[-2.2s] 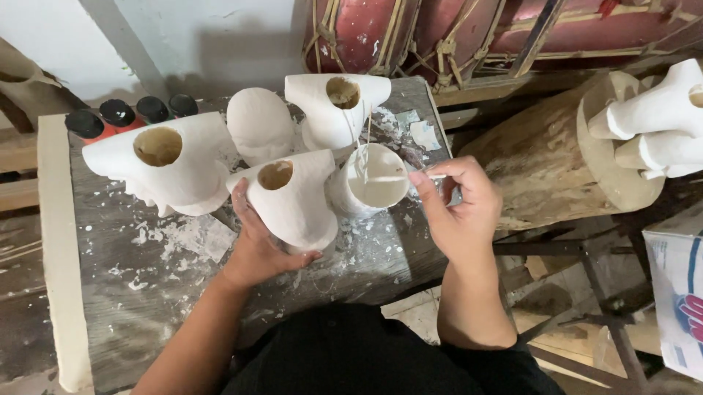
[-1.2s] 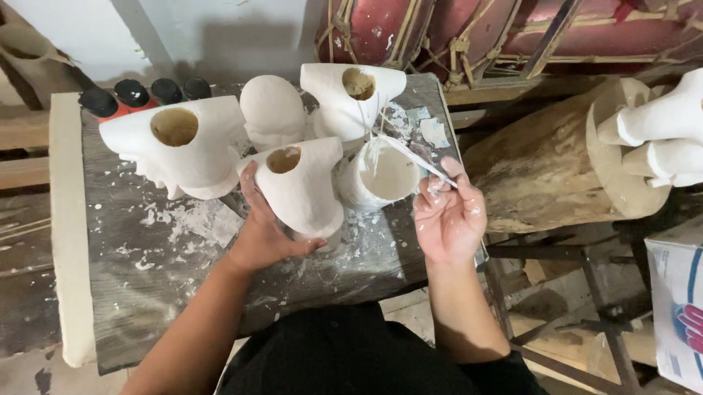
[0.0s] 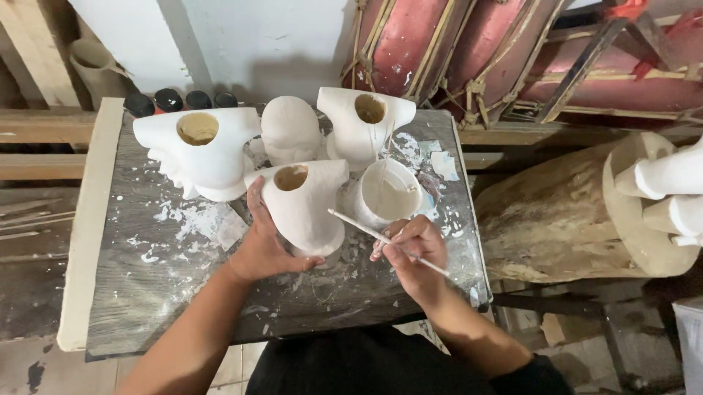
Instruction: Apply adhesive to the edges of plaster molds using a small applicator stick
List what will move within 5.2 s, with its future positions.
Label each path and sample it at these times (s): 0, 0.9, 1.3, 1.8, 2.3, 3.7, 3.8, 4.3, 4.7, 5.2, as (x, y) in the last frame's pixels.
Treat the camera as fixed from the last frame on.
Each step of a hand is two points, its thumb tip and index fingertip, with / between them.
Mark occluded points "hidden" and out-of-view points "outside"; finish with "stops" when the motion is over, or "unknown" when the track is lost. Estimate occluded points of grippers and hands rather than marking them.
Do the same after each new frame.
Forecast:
thin white applicator stick: (389, 242) (377, 243) (375, 245) (374, 252) (348, 276) (373, 244) (373, 252) (344, 278) (348, 275) (346, 272)
left hand: (322, 261)/(255, 173) (320, 254)/(245, 166) (323, 250)/(249, 159) (319, 253)/(250, 164) stops
right hand: (386, 249)/(396, 245) (364, 245)/(373, 238) (362, 245)/(368, 244) (358, 246)/(364, 246) (331, 270)/(335, 273) (358, 233)/(356, 238) (356, 242)/(355, 247) (332, 265)/(334, 270) stops

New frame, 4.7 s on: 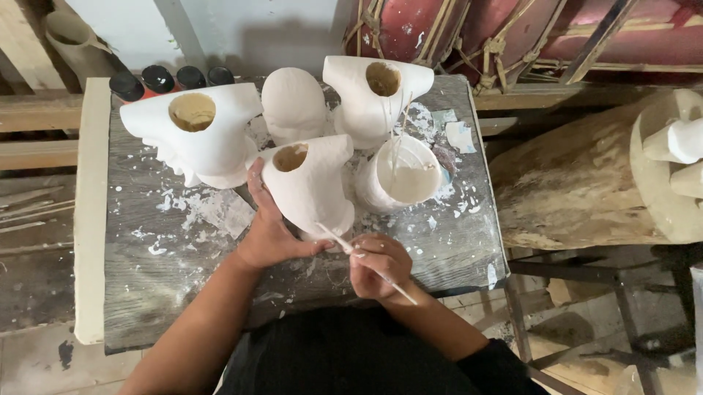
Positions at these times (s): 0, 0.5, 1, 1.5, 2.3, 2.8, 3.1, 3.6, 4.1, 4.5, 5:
right hand: (351, 254)/(352, 257) (350, 257)/(349, 257) (347, 256)/(347, 259) (357, 251)/(357, 254) (353, 256)/(352, 260) (341, 262)/(340, 264) (341, 259)/(342, 260) (346, 258)/(346, 258) (357, 250)/(358, 249) (358, 247)/(358, 245) (359, 252)/(358, 258)

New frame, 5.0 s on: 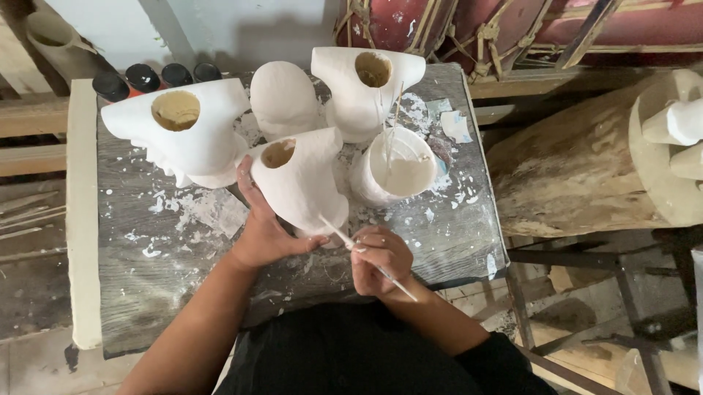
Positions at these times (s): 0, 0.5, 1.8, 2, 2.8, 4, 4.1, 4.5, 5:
thin white applicator stick: (368, 258) (483, 171) (450, 134) (429, 152) (460, 146) (368, 262) (366, 265) (377, 251) (358, 265)
right hand: (354, 248)/(354, 254) (458, 162)/(469, 161) (447, 136)/(446, 129) (430, 154)/(424, 150) (461, 136)/(461, 139) (359, 265)/(365, 264) (354, 266)/(358, 265) (367, 250)/(371, 251) (347, 262)/(351, 264)

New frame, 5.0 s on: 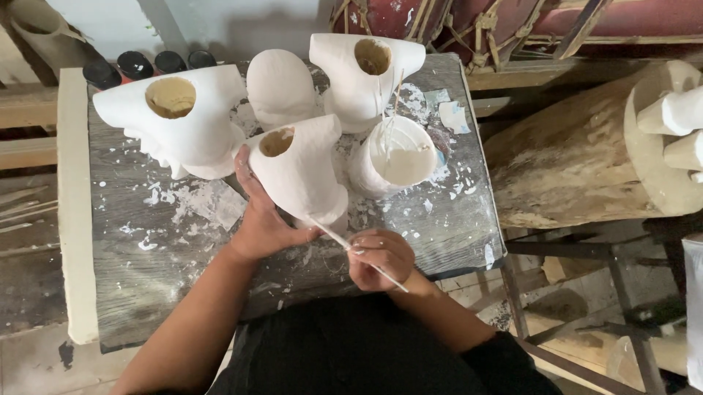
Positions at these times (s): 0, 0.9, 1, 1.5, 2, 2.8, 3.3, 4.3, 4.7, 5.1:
thin white applicator stick: (358, 255) (364, 252) (376, 245) (381, 237) (378, 227) (361, 258) (347, 236) (327, 243) (343, 243) (392, 229)
right hand: (347, 252)/(351, 254) (354, 250)/(356, 251) (367, 241)/(370, 242) (370, 232)/(372, 235) (370, 222)/(371, 229) (352, 255)/(350, 256) (334, 233)/(348, 246) (311, 236)/(315, 237) (334, 243)/(326, 239) (388, 223)/(403, 224)

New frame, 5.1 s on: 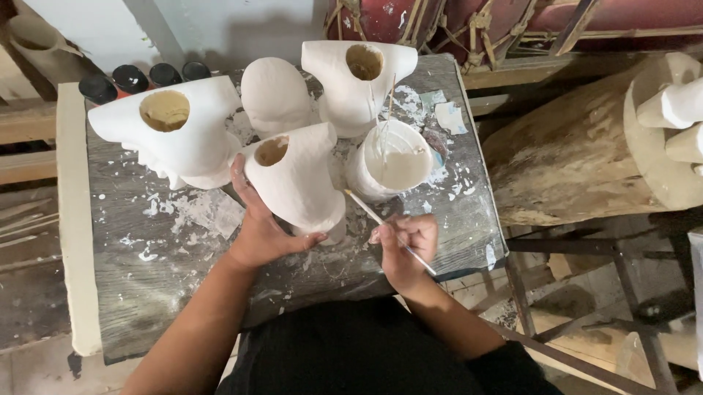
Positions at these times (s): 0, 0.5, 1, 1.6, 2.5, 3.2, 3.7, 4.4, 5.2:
thin white applicator stick: (391, 233) (383, 234) (374, 245) (381, 221) (383, 240) (380, 237) (386, 234) (370, 241) (386, 241)
right hand: (387, 227)/(401, 227) (377, 227)/(385, 234) (368, 240)/(378, 248) (376, 216)/(385, 227) (377, 232)/(384, 241) (374, 231)/(379, 239) (376, 234)/(383, 233) (353, 241)/(352, 237) (376, 238)/(373, 239)

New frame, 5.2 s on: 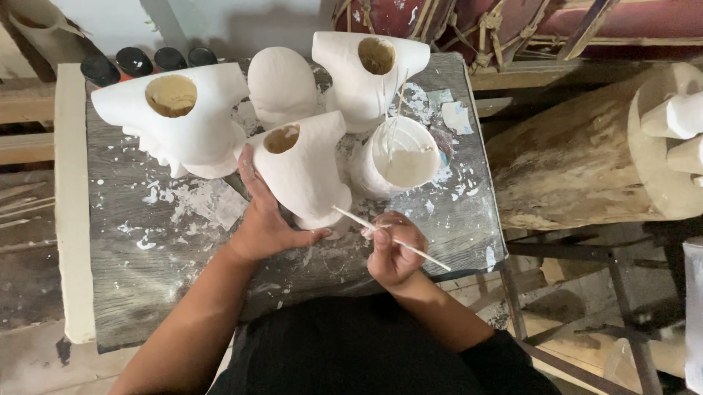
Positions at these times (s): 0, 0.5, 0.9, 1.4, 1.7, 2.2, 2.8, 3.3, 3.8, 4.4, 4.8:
thin white applicator stick: (391, 238) (374, 249) (375, 248) (388, 237) (373, 240) (474, 150) (418, 139) (396, 153) (392, 155) (391, 153) (403, 153)
left hand: (327, 233)/(236, 141) (328, 232)/(235, 141) (327, 234)/(236, 143) (328, 232)/(236, 141) (326, 233)/(235, 143) (327, 233)/(237, 139) (326, 232)/(237, 129) (331, 237)/(248, 149) (325, 232)/(240, 144) (328, 233)/(244, 143) (328, 229)/(236, 129)
right hand: (381, 234)/(377, 236) (354, 243)/(355, 244) (358, 243)/(357, 244) (376, 231)/(372, 236) (357, 233)/(358, 241) (481, 140)/(463, 149) (412, 144)/(406, 150) (398, 159)/(387, 161) (392, 165)/(380, 160) (399, 159)/(385, 159) (409, 152)/(394, 155)

